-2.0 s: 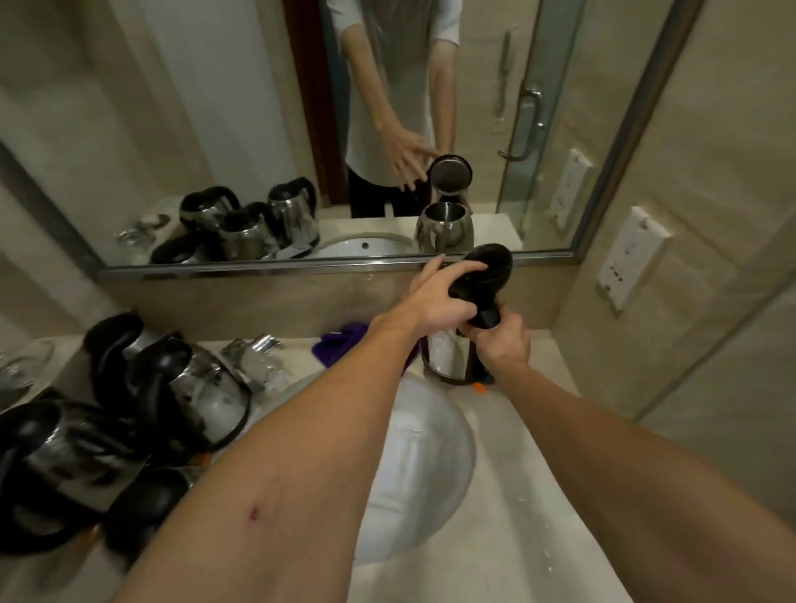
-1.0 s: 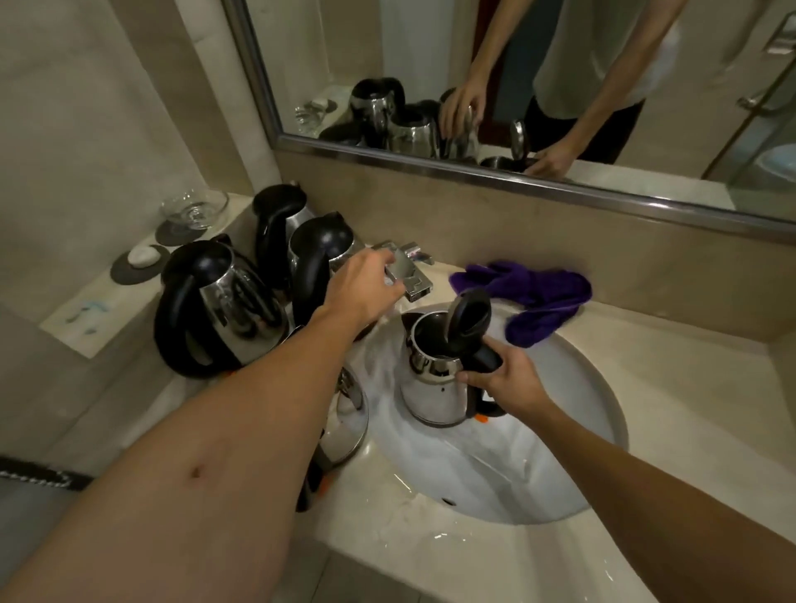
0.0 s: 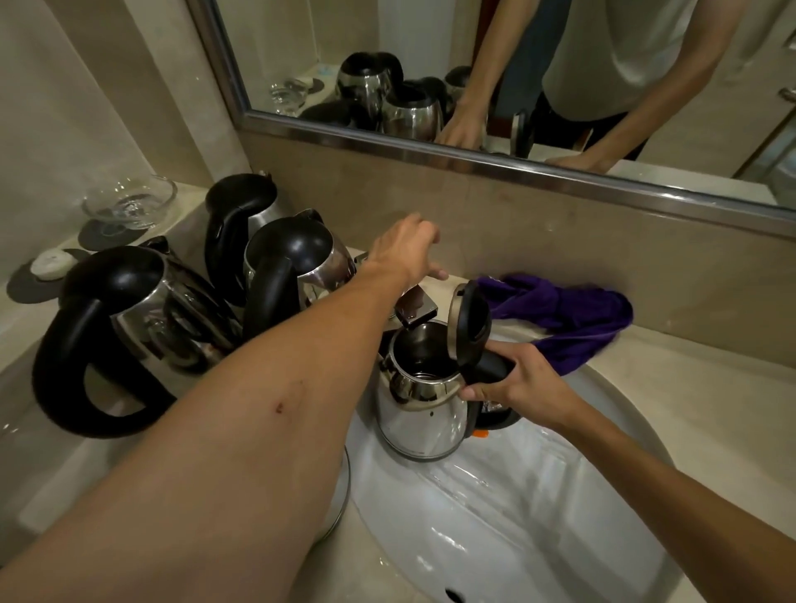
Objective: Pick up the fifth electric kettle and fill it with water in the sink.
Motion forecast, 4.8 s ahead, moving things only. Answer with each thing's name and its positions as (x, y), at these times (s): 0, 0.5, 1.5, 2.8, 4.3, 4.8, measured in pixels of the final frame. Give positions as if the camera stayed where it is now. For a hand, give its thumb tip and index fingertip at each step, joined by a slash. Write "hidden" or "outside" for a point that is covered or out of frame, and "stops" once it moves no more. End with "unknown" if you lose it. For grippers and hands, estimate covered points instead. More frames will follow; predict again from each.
left hand: (446, 271)/(435, 233) (448, 268)/(432, 233) (448, 263)/(432, 231) (445, 261)/(423, 234) (421, 254)/(411, 230) (379, 358)/(343, 315)

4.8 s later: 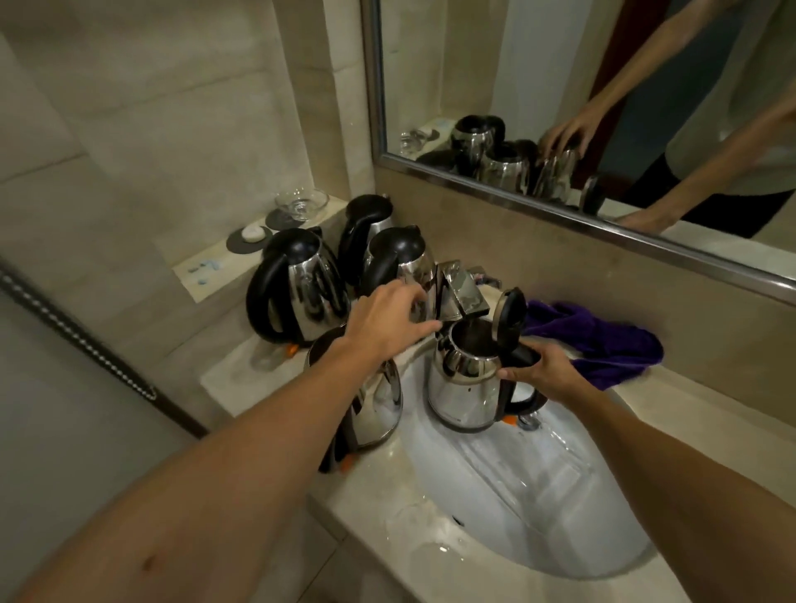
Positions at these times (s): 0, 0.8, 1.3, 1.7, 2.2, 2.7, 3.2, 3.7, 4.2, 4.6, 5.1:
steel electric kettle with black handle: (364, 400) (361, 397) (361, 392) (357, 392) (323, 387) (293, 383) (291, 386) (276, 391) (275, 380) (273, 368) (268, 363)
left hand: (440, 323)/(422, 293) (387, 402)/(343, 319) (377, 399)/(329, 333) (367, 399)/(323, 331) (330, 395)/(284, 325) (299, 389)/(253, 325) (296, 396)/(252, 330) (283, 400)/(241, 341) (290, 383)/(239, 336) (286, 362)/(235, 324) (284, 359)/(233, 318)

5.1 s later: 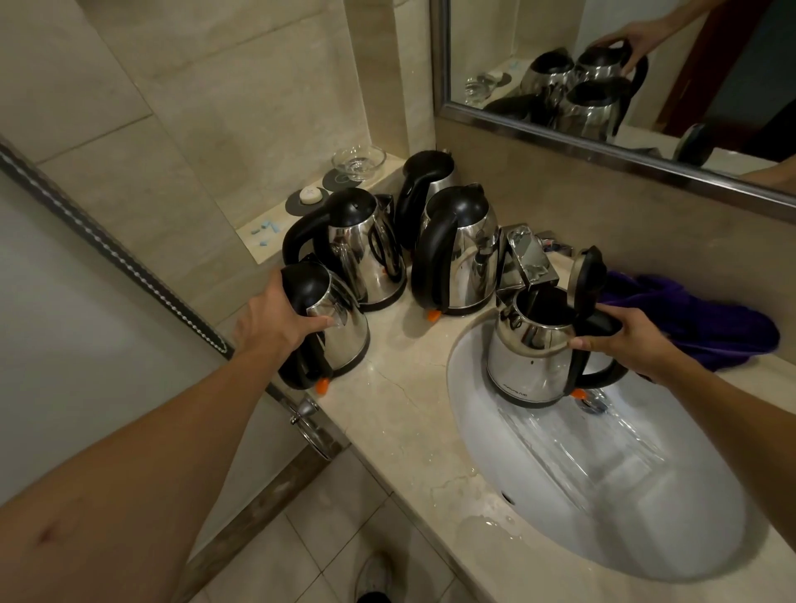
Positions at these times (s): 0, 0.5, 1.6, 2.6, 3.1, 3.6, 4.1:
left hand: (338, 322)/(290, 280) (343, 318)/(297, 257) (465, 366)/(439, 315) (462, 360)/(441, 313) stops

